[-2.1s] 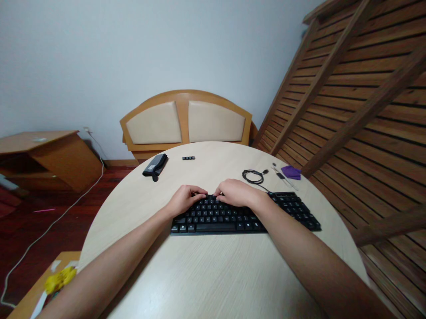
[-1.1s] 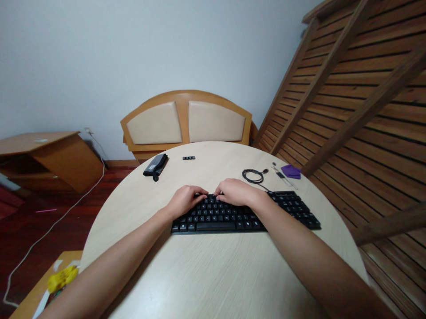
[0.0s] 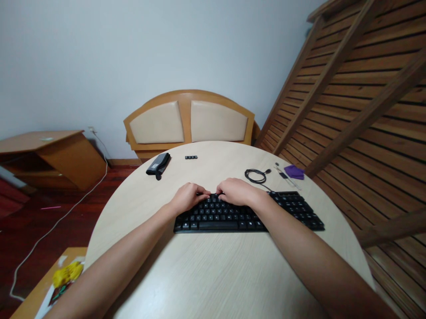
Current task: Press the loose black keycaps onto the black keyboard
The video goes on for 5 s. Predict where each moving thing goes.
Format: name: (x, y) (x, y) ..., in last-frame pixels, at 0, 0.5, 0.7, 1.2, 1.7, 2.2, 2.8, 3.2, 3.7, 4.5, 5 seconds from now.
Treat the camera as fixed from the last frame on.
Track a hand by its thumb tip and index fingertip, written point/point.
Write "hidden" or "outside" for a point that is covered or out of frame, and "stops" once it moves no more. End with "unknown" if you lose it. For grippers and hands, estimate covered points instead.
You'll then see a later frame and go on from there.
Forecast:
black keycap: (196, 157) (196, 157) (196, 157) (199, 161) (200, 165) (199, 186) (203, 191) (203, 193) stops
left hand: (209, 197)/(211, 196) (208, 191)/(210, 194) (201, 179)/(202, 178) (197, 166)/(199, 158) (198, 170)/(202, 168) (200, 186)/(201, 185) (203, 194)/(204, 193) stops

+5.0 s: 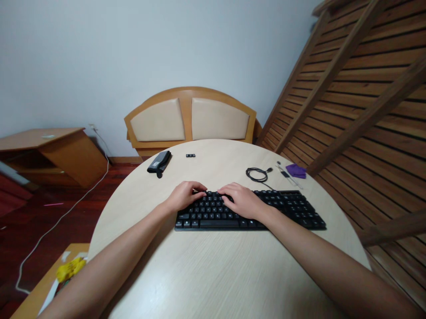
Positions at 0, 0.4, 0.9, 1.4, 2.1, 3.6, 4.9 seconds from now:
black keycap: (194, 155) (194, 155) (194, 155) (194, 155) hidden (194, 178) (199, 188)
left hand: (205, 194)/(207, 193) (205, 194)/(207, 193) (205, 194)/(206, 194) (203, 185)/(203, 188) (194, 161)/(196, 154) (192, 179)/(195, 180) (200, 191)/(204, 189)

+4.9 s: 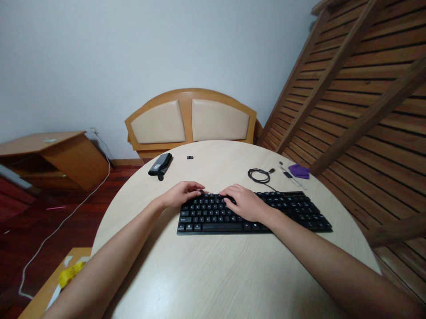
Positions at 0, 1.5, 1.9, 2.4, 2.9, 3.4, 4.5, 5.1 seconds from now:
left hand: (202, 193)/(206, 192) (200, 196)/(205, 195) (202, 197)/(203, 197) (202, 197)/(203, 196) (201, 197)/(203, 196) (202, 197)/(203, 196) (201, 198)/(204, 197) (192, 170)/(195, 163)

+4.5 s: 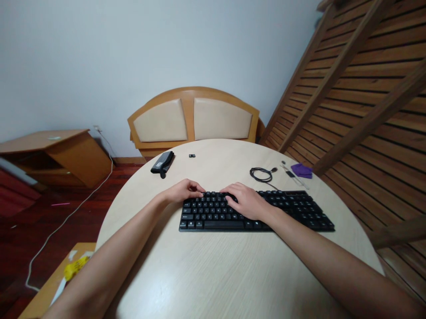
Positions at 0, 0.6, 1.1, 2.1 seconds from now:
black keycap: (194, 155) (194, 155) (195, 160) (197, 171)
left hand: (203, 196)/(206, 195) (194, 169)/(197, 161) (195, 164)/(196, 156) (193, 175)/(199, 175)

